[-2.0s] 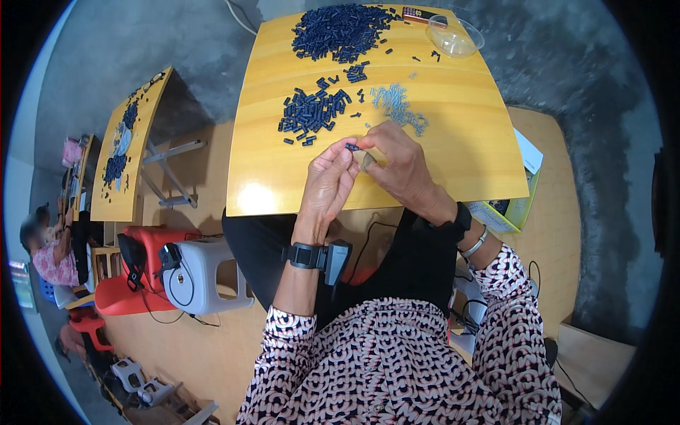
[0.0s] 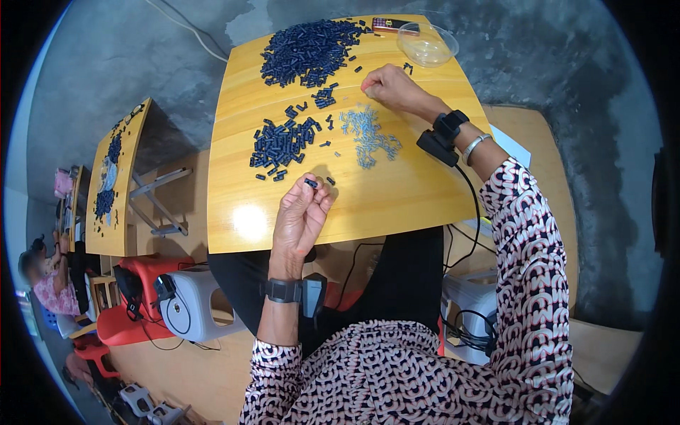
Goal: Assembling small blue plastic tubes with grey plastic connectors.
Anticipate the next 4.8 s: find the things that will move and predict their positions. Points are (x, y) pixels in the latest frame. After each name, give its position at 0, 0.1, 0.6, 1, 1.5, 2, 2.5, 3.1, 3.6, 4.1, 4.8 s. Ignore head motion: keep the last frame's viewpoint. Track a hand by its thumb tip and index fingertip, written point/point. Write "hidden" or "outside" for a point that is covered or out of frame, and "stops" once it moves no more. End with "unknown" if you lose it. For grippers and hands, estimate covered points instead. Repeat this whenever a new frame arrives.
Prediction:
right hand: (372, 89)/(366, 90) (362, 87)/(355, 87) (347, 93)/(345, 93) (350, 93)/(351, 90) (335, 144)/(333, 142) (321, 181)/(318, 176) stops

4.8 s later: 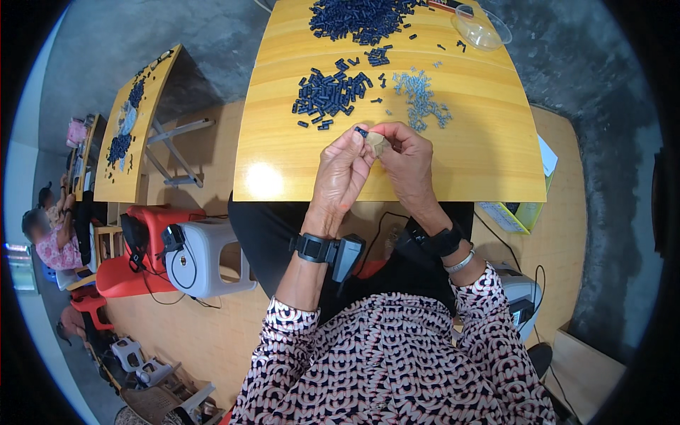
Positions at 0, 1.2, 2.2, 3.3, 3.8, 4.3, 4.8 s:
right hand: (372, 139)/(369, 134) (426, 61)/(423, 62) (404, 59)/(400, 59) (407, 57)/(399, 57) (400, 60)/(391, 58) (390, 61)/(375, 54) (389, 62)/(376, 60)

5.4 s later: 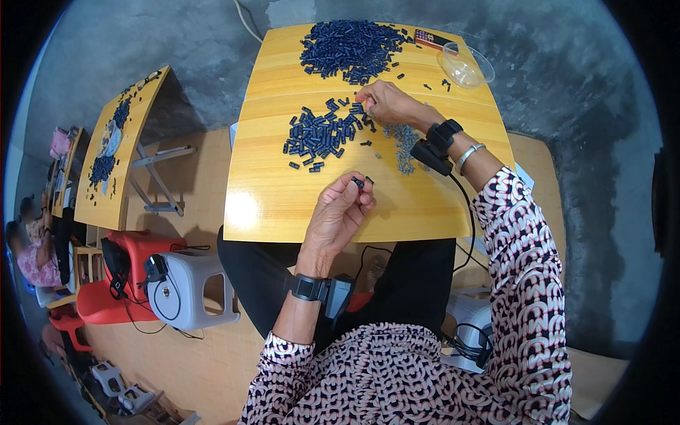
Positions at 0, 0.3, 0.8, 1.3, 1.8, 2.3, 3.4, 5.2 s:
right hand: (375, 101)/(361, 100) (373, 100)/(364, 99) (378, 112)/(374, 112) (374, 112)/(368, 115) (373, 115)/(371, 115) (381, 116)/(376, 114) (382, 181)/(375, 171) (380, 189)/(379, 176)

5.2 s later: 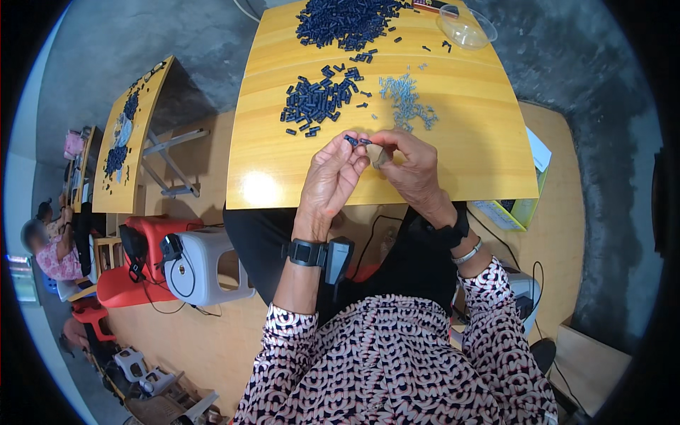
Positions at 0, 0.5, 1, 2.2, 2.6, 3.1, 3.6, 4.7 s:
small blue plastic tube: (351, 140) (350, 139) (350, 140) (355, 144) (356, 146) (363, 153) (364, 155) (368, 143)
left hand: (346, 142)/(355, 135) (346, 140)/(353, 135) (344, 141)/(352, 134) (350, 143)/(361, 139) (351, 145)/(362, 140) (357, 150)/(369, 147) (358, 151)/(370, 148) (370, 162)/(372, 127)
right hand: (378, 152)/(375, 137) (369, 154)/(372, 145) (371, 154)/(371, 143) (366, 154)/(371, 148) (367, 156)/(370, 148) (375, 159)/(364, 137) (375, 158)/(361, 147) (377, 156)/(370, 135)

